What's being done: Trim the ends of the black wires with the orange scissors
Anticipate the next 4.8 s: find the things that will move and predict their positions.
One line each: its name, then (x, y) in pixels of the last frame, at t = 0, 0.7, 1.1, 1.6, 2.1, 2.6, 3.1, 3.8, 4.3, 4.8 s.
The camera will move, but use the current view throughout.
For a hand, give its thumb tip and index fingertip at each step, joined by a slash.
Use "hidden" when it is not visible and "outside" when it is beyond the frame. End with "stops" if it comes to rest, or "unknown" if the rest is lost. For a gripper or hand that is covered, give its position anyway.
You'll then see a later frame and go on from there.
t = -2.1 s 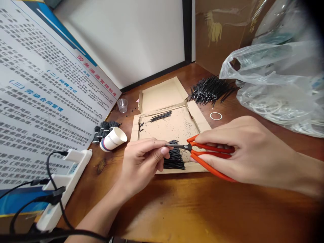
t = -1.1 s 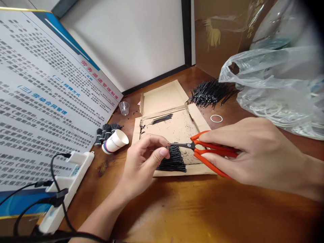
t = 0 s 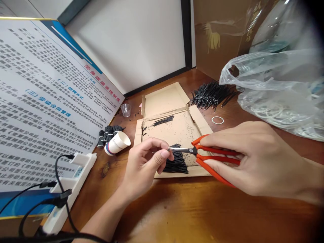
left hand: (171, 149)/(168, 154) (170, 149)/(169, 155) (170, 147)/(170, 155) (170, 148)/(170, 158) (171, 151)/(173, 160) (170, 149)/(173, 160) (170, 152)/(175, 162) (170, 151)/(173, 161) (170, 151)/(172, 161) (169, 149)/(171, 157)
right hand: (206, 151)/(210, 162) (204, 153)/(203, 160) (208, 153)/(210, 163) (206, 153)/(201, 159) (206, 154)/(203, 159) (207, 154)/(204, 158) (204, 153)/(211, 164) (206, 154)/(202, 160) (207, 155)/(202, 159) (209, 152)/(212, 164)

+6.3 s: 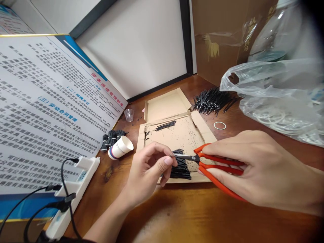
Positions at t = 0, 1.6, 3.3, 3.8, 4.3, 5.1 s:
orange-handled scissors: (207, 162) hidden (205, 152) (206, 156) stops
short black wire: (163, 156) (163, 127) hidden hidden hidden hidden
left hand: (174, 157)/(171, 161) (167, 131)/(167, 133) (171, 149)/(174, 153) (174, 152)/(179, 157) stops

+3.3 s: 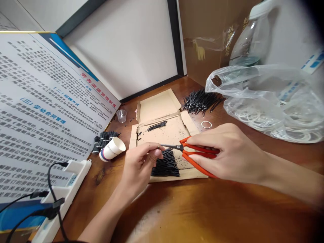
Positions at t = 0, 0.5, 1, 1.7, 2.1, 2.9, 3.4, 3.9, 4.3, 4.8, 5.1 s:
left hand: (159, 149)/(163, 153) (162, 152)/(167, 157) (162, 153)/(167, 158) (162, 153)/(168, 156) (162, 150)/(168, 155) (161, 150)/(163, 152) (162, 149)/(163, 155) (161, 150)/(164, 155) (161, 151)/(164, 156) (161, 150)/(162, 154) (161, 150)/(163, 154)
right hand: (188, 150)/(195, 158) (190, 154)/(199, 162) (189, 154)/(197, 161) (191, 154)/(196, 161) (192, 152)/(194, 156) (191, 153)/(191, 157) (189, 155)/(191, 160) (191, 154)/(194, 160) (190, 156)/(194, 162) stops

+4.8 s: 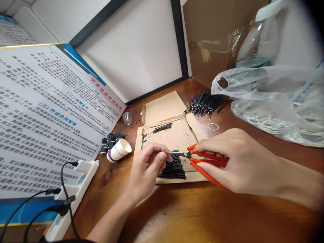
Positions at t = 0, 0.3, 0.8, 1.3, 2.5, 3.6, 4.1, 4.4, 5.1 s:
orange-handled scissors: (198, 158) (198, 158) (198, 158) (199, 156) (199, 156) (206, 128) (201, 135) (200, 138) (199, 146)
short black wire: (157, 153) (158, 153) (158, 153) (159, 153) (160, 154) (163, 126) hidden hidden hidden
short black wire: hidden hidden hidden hidden hidden hidden hidden (166, 157) (160, 154)
left hand: (167, 151)/(168, 155) (167, 151)/(169, 155) (167, 152)/(169, 154) (167, 151)/(168, 155) (170, 153)/(167, 156) (162, 129)/(161, 131) (170, 155)/(171, 157) (167, 155)/(169, 159) (171, 155)/(169, 152)
right hand: (197, 157)/(202, 163) (196, 157)/(199, 163) (196, 158)/(199, 163) (197, 157)/(200, 165) (198, 158)/(198, 163) (205, 128)/(216, 137) (201, 135)/(207, 142) (199, 138)/(205, 144) (197, 147)/(203, 152)

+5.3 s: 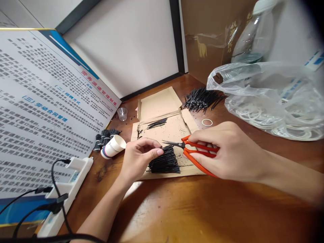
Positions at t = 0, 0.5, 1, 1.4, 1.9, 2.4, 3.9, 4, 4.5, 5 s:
left hand: (165, 150)/(160, 149) (166, 150)/(161, 151) (166, 148)/(163, 150) (166, 150)/(164, 149) (166, 150)/(163, 150) (164, 149)/(162, 149) (166, 150)/(166, 152) stops
right hand: (189, 149)/(191, 153) (187, 153)/(193, 160) (188, 152)/(199, 160) (187, 151)/(196, 160) (187, 152)/(193, 160) (187, 151)/(193, 158) (188, 152)/(189, 157) stops

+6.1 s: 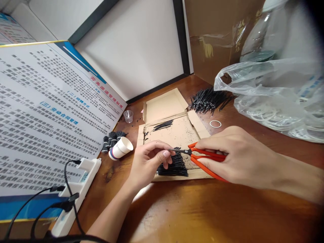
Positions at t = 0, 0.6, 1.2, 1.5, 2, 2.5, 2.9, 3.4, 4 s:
orange-handled scissors: (198, 155) (202, 137) (201, 139) (201, 140) (199, 150) (197, 155) stops
short black wire: (161, 151) (165, 121) hidden hidden hidden hidden hidden hidden hidden
short black wire: hidden hidden hidden (168, 151) (162, 152) stops
left hand: (172, 151)/(173, 153) (166, 122)/(169, 125) (166, 151)/(170, 153) (165, 150)/(168, 154) (168, 153)/(172, 152) (168, 153)/(171, 157) stops
right hand: (195, 154)/(200, 160) (203, 136)/(207, 143) (200, 138)/(207, 144) (201, 140)/(205, 146) (196, 151)/(200, 155) (194, 154)/(195, 158) (193, 157)/(199, 163) (194, 154)/(201, 161) (194, 155)/(208, 165)

